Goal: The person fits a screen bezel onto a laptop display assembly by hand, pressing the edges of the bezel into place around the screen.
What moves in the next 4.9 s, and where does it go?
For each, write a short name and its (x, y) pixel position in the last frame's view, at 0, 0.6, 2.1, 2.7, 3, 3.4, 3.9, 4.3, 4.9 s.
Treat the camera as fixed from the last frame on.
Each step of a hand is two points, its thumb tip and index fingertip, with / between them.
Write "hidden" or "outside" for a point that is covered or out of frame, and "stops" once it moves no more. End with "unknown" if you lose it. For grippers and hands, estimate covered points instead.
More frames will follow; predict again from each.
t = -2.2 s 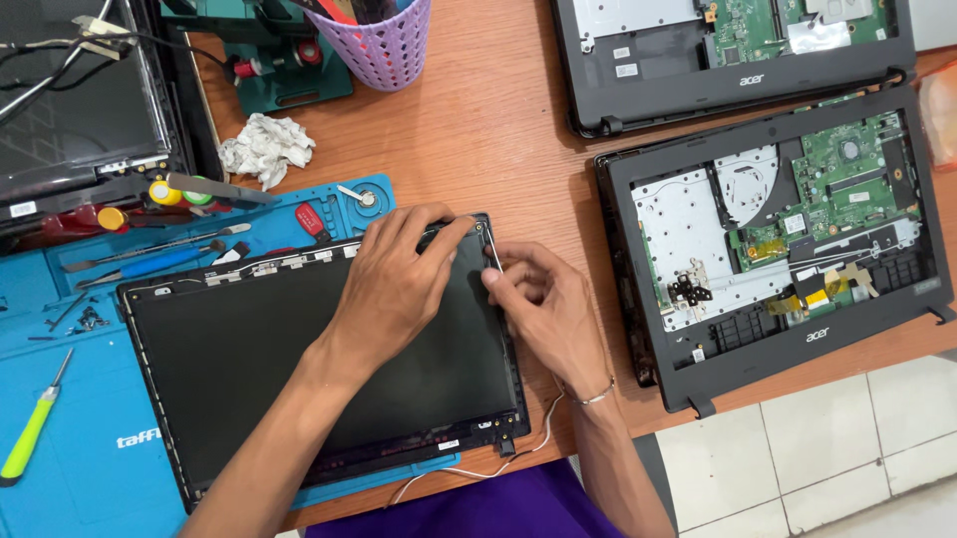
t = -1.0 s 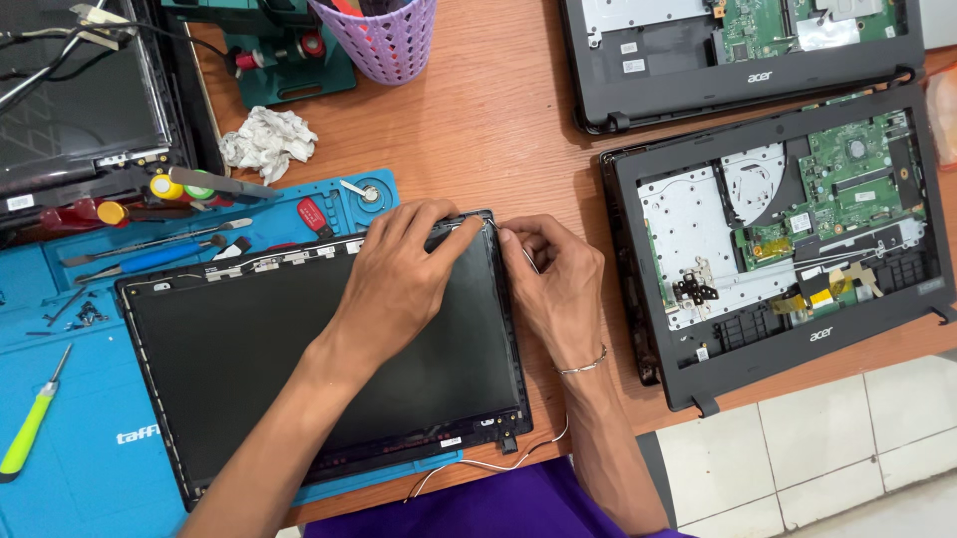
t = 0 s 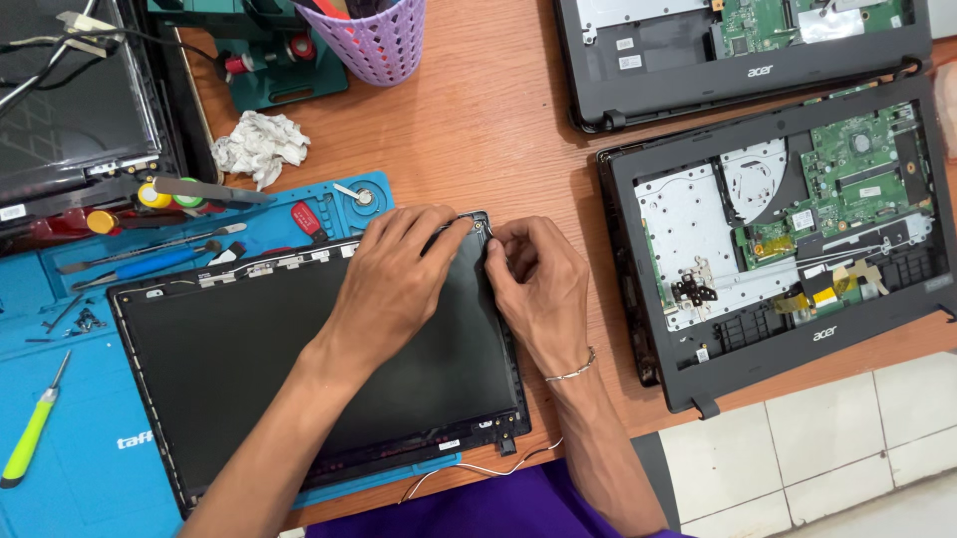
thin white antenna wire: (513, 260) (518, 257) (493, 254) (489, 250) (501, 248) (508, 265) (499, 257) (496, 265) (496, 252)
left hand: (436, 261)/(467, 219) (432, 264)/(465, 224) (421, 254)/(467, 221) (422, 268)/(464, 224) stops
right hand: (494, 242)/(503, 236) (498, 229)/(508, 226) (491, 260)/(498, 248) (492, 252)/(496, 242) (502, 243)/(505, 236) (494, 250)/(504, 237) (503, 246)/(512, 250) (498, 273)/(502, 271) (491, 249)/(498, 230)

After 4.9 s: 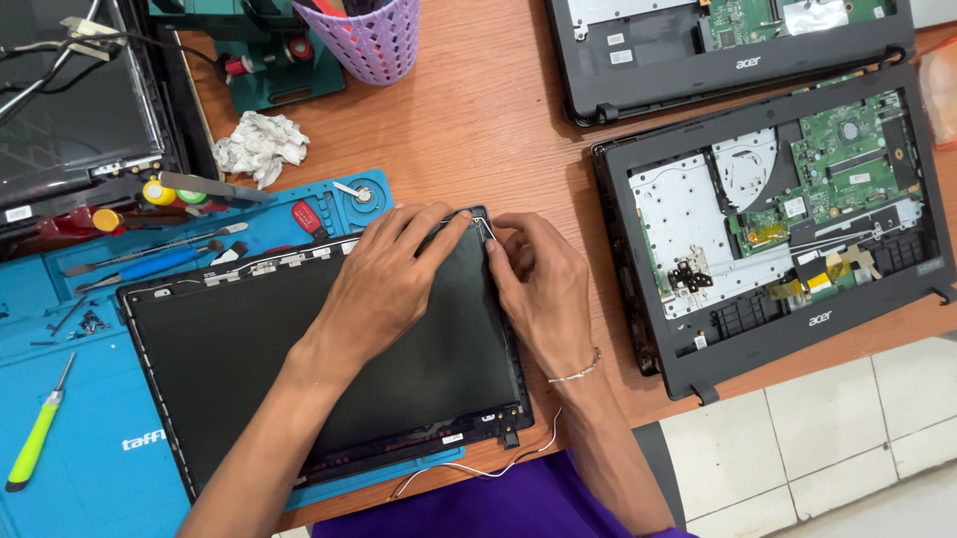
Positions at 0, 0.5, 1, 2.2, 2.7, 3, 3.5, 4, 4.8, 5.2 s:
thin white antenna wire: (496, 245) (497, 243) (494, 238) (495, 239) (497, 238) (491, 235) (497, 229) (494, 230) (503, 223) (504, 235)
right hand: (491, 242)/(498, 222) (493, 235)/(495, 218) (489, 235)/(493, 213) (495, 221)/(501, 216) (498, 222)/(504, 219) (490, 226)/(496, 223) (499, 221)/(504, 218) (495, 221)/(500, 216) (507, 215)/(509, 217) (506, 225)/(505, 217)

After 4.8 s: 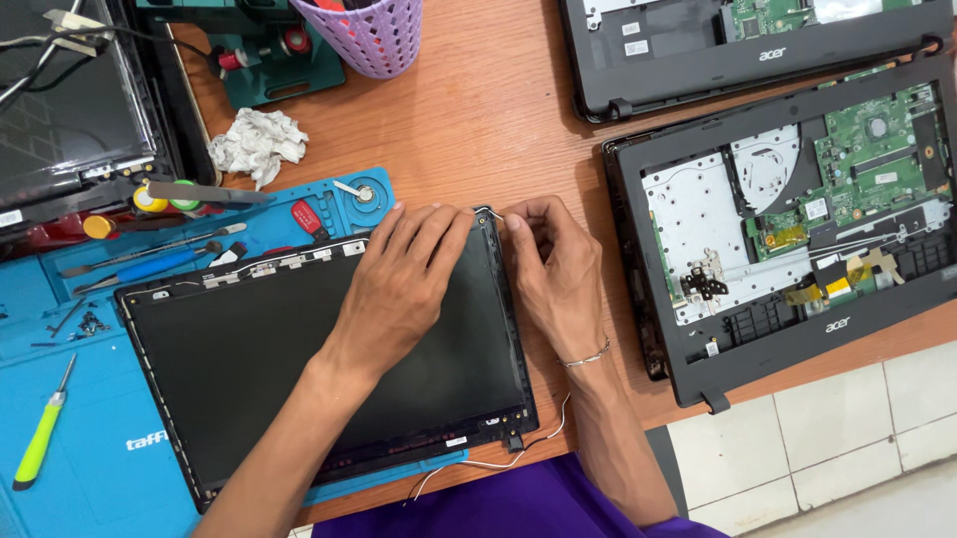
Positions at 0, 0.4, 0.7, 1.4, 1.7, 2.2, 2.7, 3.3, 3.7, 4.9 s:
thin white antenna wire: (507, 224) (507, 237) (503, 232) (496, 237) (508, 265) (499, 239) (505, 226) (500, 234) (499, 227) (504, 227)
left hand: (430, 266)/(463, 211) (430, 264)/(460, 217) (442, 250)/(438, 213) (441, 251)/(423, 202) (439, 252)/(430, 201) (438, 252)/(441, 209) (416, 265)/(454, 221) (413, 268)/(463, 219) (415, 269)/(469, 217) (412, 271)/(471, 216)
right hand: (511, 216)/(513, 218) (510, 227)/(509, 218) (505, 222)/(504, 213) (493, 237)/(504, 238) (488, 255)/(496, 249) (500, 235)/(509, 224) (505, 219)/(509, 208) (499, 237)/(506, 228) (502, 223)/(511, 226) (498, 227)/(508, 209)

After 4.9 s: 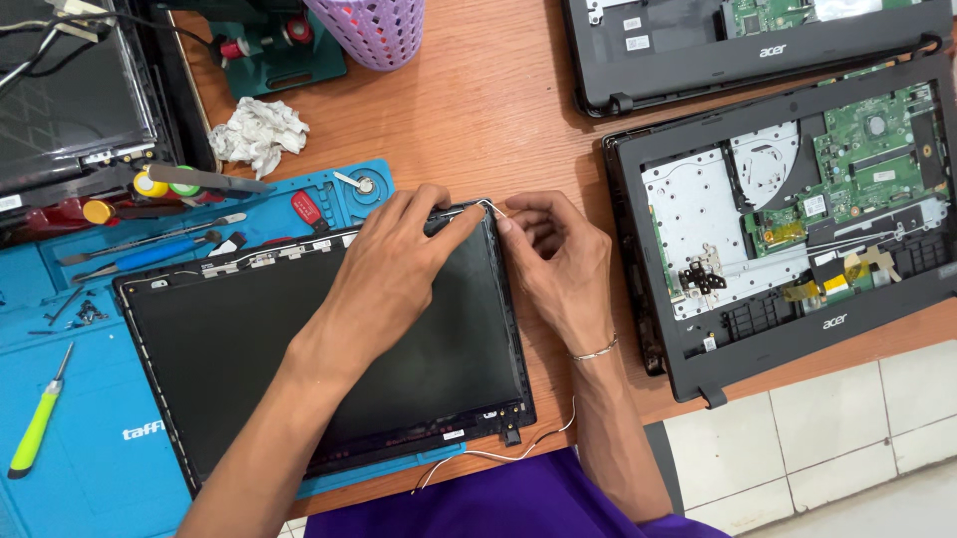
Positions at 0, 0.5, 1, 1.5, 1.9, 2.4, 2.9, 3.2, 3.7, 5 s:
thin white antenna wire: (507, 221) (516, 243) (517, 242) (516, 240) (517, 238) (510, 234) (513, 238) (516, 239) (516, 238) (499, 223)
left hand: (415, 263)/(475, 208) (415, 263)/(472, 209) (416, 263)/(471, 209) (420, 258)/(473, 209) (438, 231)/(474, 209) (468, 193)/(475, 184) (471, 197)/(469, 191) (468, 201)/(465, 191) stops
right hand: (501, 220)/(511, 203) (498, 233)/(517, 188) (501, 230)/(524, 180) (497, 228)/(523, 177) (500, 229)/(524, 179) (497, 228)/(518, 176) (497, 227)/(506, 195) (498, 227)/(500, 208) stops

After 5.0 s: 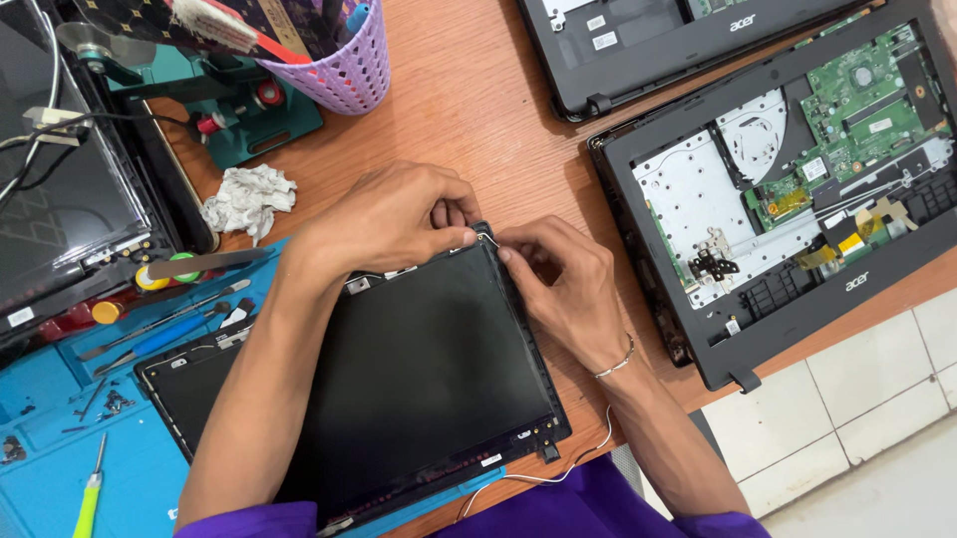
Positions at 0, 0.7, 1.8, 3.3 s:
thin white antenna wire: (504, 253) (502, 254) (503, 274) (524, 320)
right hand: (503, 254)/(502, 235) (502, 254)/(502, 237) (504, 290)/(518, 287) (504, 250)/(513, 250)

